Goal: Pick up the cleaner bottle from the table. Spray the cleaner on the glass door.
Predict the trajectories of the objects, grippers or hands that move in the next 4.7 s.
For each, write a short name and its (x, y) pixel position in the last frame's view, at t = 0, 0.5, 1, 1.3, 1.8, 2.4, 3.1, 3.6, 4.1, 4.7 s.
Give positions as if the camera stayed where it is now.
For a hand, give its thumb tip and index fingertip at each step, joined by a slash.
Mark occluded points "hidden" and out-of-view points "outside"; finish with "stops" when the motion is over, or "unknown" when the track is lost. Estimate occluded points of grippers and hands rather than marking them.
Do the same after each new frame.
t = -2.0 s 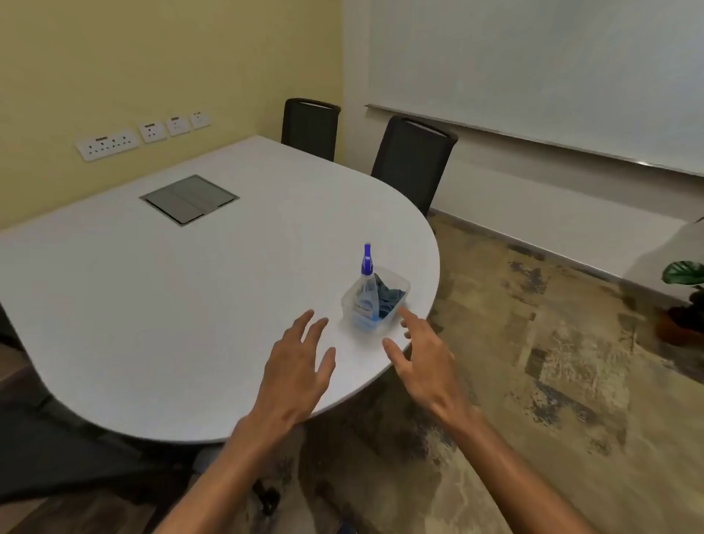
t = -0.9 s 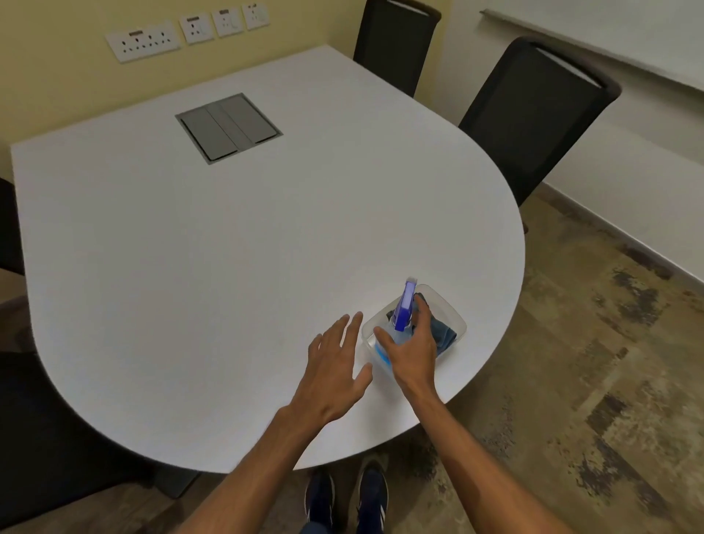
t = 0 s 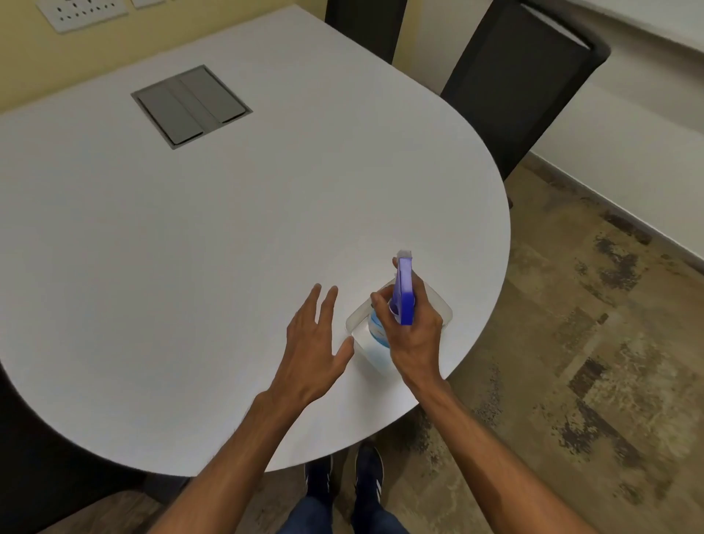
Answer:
spray bottle with blue trigger head: (396, 312) (414, 360) (448, 482) outside outside hidden hidden hidden hidden hidden
left hand: (360, 334)/(335, 287) (375, 354)/(364, 295) (421, 446)/(440, 392) outside unknown
right hand: (376, 300)/(403, 274) (399, 333)/(428, 312) (453, 463)/(485, 453) outside unknown

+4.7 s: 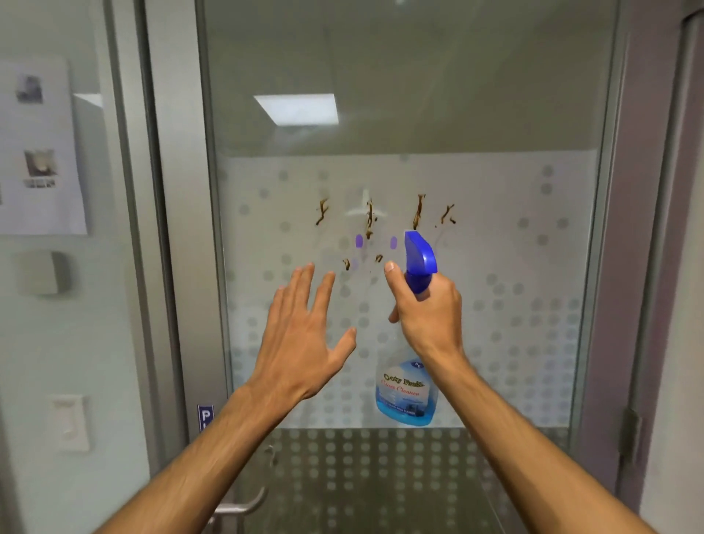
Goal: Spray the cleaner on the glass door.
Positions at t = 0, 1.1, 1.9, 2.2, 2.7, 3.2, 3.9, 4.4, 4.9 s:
spray bottle with blue trigger head: (407, 352) (329, 277) (339, 280) (350, 282) (398, 281) (459, 286) (460, 373) (406, 479) outside
left hand: (354, 322)/(326, 264) (300, 253)/(277, 200) (304, 251)/(280, 197) (308, 251)/(284, 197) (341, 252)/(318, 197) (368, 259)/(347, 205) (378, 326)/(354, 267) (337, 434)/(307, 363) outside
right hand: (391, 260)/(398, 282) (303, 189)/(311, 204) (319, 196)/(327, 211) (333, 198)/(343, 207) (381, 197)/(389, 208) (448, 207)/(457, 215) (434, 297)/(441, 292) (365, 401)/(369, 401) outside

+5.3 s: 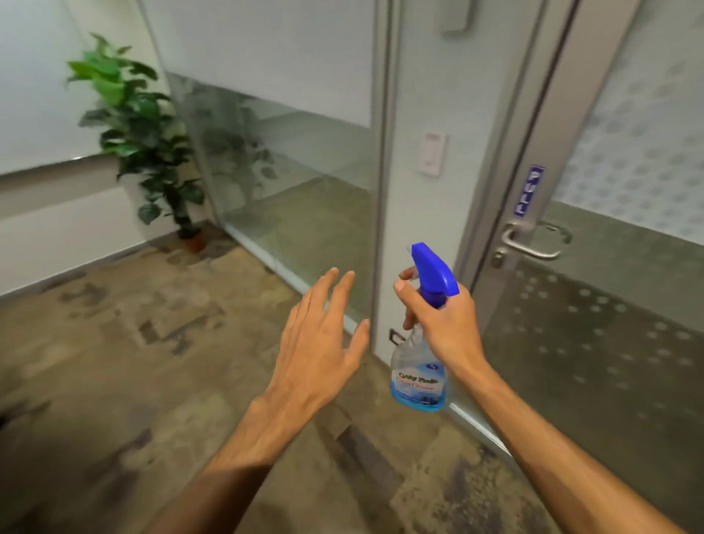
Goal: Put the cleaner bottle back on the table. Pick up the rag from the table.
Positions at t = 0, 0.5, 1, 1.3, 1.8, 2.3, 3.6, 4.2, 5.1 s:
spray bottle with blue trigger head: (420, 348) (239, 370) (69, 387) outside outside outside outside outside outside
left hand: (365, 322)/(346, 272) (150, 389)/(122, 356) outside outside outside outside outside outside outside
right hand: (399, 283)/(404, 283) (173, 330)/(178, 323) outside outside outside outside outside outside outside

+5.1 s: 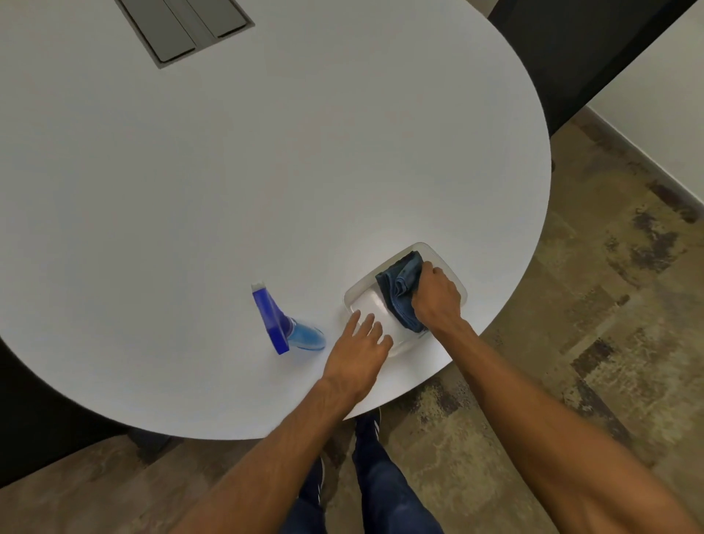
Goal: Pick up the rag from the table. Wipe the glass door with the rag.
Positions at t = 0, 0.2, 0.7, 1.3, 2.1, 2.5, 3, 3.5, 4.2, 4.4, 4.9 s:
dark blue rag: (401, 288) (401, 290) (393, 292) (413, 287) (428, 484) outside outside hidden hidden hidden hidden
left hand: (368, 358)/(386, 327) (367, 356)/(376, 334) (372, 351)/(377, 328) (400, 336)/(407, 312) (412, 515)/(431, 436) outside outside unknown
right hand: (413, 292)/(423, 270) (413, 293)/(424, 268) (405, 290)/(409, 274) (434, 295)/(438, 286) (447, 508)/(501, 454) outside unknown

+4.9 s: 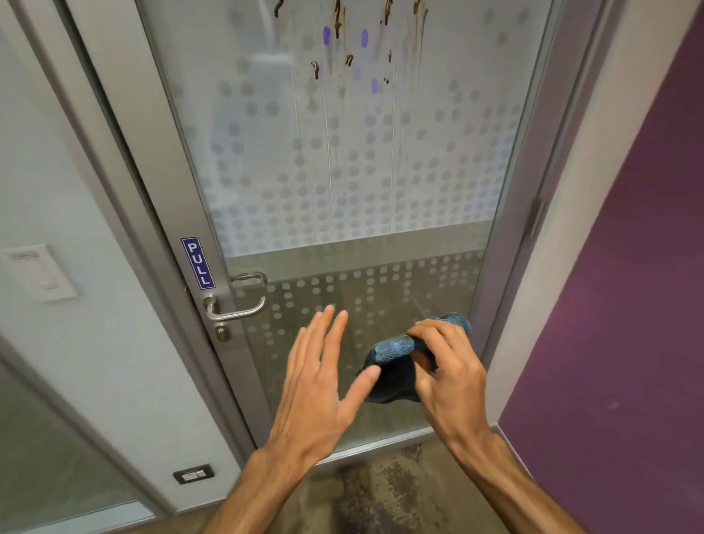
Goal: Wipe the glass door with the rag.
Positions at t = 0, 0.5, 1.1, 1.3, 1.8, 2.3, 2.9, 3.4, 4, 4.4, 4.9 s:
dark blue rag: (405, 362) (406, 297) (402, 274) (386, 271) (350, 264) (338, 214) (382, 211) (400, 241) (405, 155) (360, 225) (338, 124)
left hand: (373, 366)/(342, 308) (393, 290)/(390, 275) (385, 283)/(385, 261) (357, 280)/(351, 250) (298, 249)/(286, 223) (284, 237)/(271, 212) (329, 235)/(314, 207) (357, 231)/(346, 202) (344, 197)/(328, 165) (314, 208)/(297, 178) (293, 190)/(272, 159)
right hand: (420, 356)/(414, 335) (410, 291)/(418, 263) (389, 287)/(394, 270) (375, 286)/(378, 273) (330, 284)/(328, 264) (318, 231)/(316, 211) (373, 218)/(363, 205) (389, 254)/(383, 237) (389, 168)/(393, 138) (357, 238)/(338, 233) (324, 148)/(312, 121)

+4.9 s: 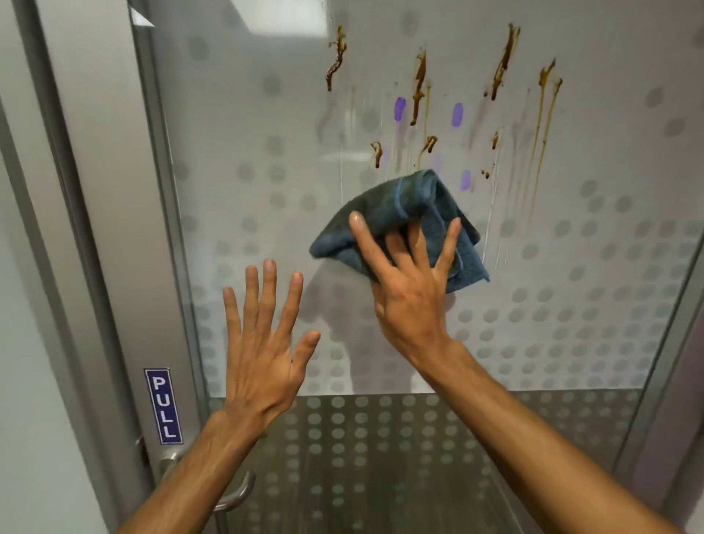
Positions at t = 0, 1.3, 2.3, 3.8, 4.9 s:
dark blue rag: (403, 231) (412, 334) (577, 144) (390, 274) (371, 160)
left hand: (316, 324)/(293, 271) (342, 293)/(326, 240) (439, 248)/(423, 191) (298, 199)/(273, 143) (259, 157)/(241, 98)
right hand: (376, 263)/(361, 224) (412, 350)/(373, 344) (548, 179)/(560, 112) (383, 309)/(345, 280) (356, 197)/(325, 153)

